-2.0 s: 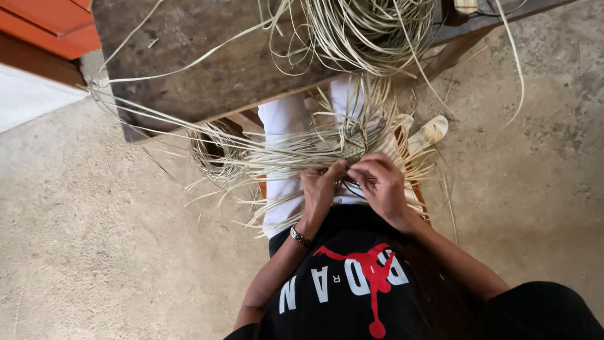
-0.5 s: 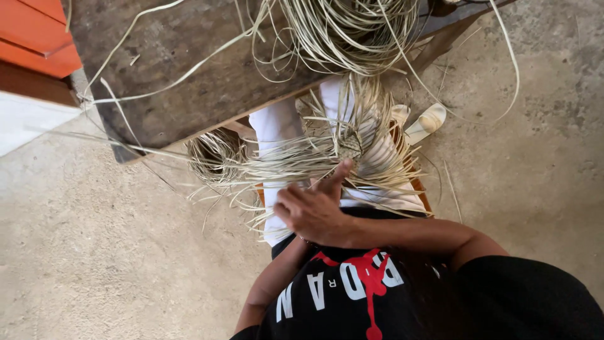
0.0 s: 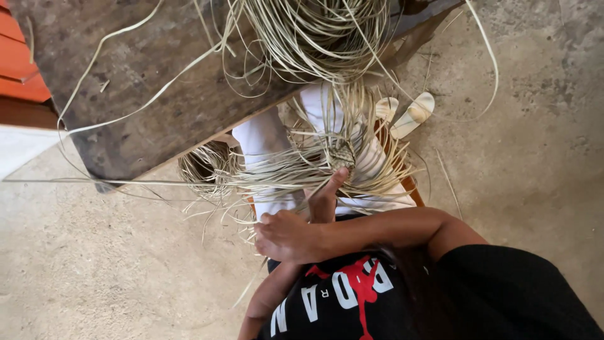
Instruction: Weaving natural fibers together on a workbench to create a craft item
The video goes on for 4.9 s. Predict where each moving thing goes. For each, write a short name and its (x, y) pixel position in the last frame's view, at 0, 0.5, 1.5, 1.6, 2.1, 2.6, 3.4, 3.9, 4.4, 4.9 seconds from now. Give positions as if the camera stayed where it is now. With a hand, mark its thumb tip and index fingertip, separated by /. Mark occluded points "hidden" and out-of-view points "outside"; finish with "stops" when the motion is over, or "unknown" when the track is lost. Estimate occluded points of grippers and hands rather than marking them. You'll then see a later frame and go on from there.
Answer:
partly woven straw piece with loose fiber ends: (338, 158) (345, 158) (347, 158) (345, 159) (343, 163) (337, 168) (334, 173) (334, 175) (337, 174) (332, 185)
left hand: (350, 161)/(341, 174) (356, 162)/(349, 171) (305, 205)/(308, 206) (313, 196)/(316, 198) (337, 174)/(341, 177) (306, 211)/(306, 204) (315, 190)/(311, 190) (313, 187)/(312, 187) (324, 188)/(325, 194) (324, 191)/(325, 199)
right hand: (257, 236)/(272, 244) (257, 237)/(268, 241) (257, 226)/(267, 231) (252, 226)/(266, 232) (244, 240)/(256, 234) (330, 198)/(340, 203) (327, 196)/(336, 204) (329, 193)/(335, 201) (332, 190)/(337, 202) (325, 182)/(322, 176)

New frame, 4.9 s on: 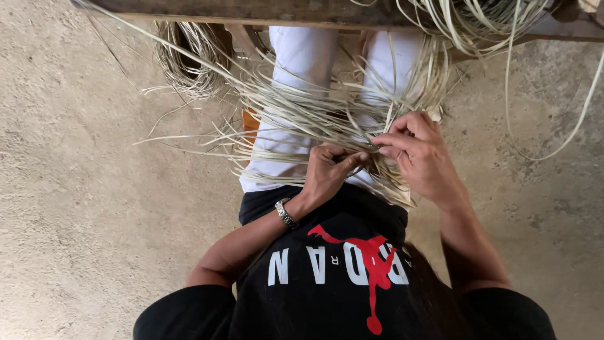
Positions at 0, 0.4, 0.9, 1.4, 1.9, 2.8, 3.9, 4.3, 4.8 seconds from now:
left hand: (371, 153)/(365, 161) (368, 156)/(365, 162) (370, 157)/(360, 168) (365, 154)/(356, 166) (373, 155)/(367, 163) (363, 156)/(360, 154) (366, 157)/(370, 155) (365, 151)/(365, 153) (358, 154)/(359, 160)
right hand: (379, 145)/(376, 136) (367, 144)/(369, 141) (335, 133)/(340, 143) (378, 48)/(385, 55) (373, 158)/(367, 149) (376, 156)/(370, 149) (378, 157)/(374, 141) (402, 125)/(406, 119) (344, 151)/(348, 150)

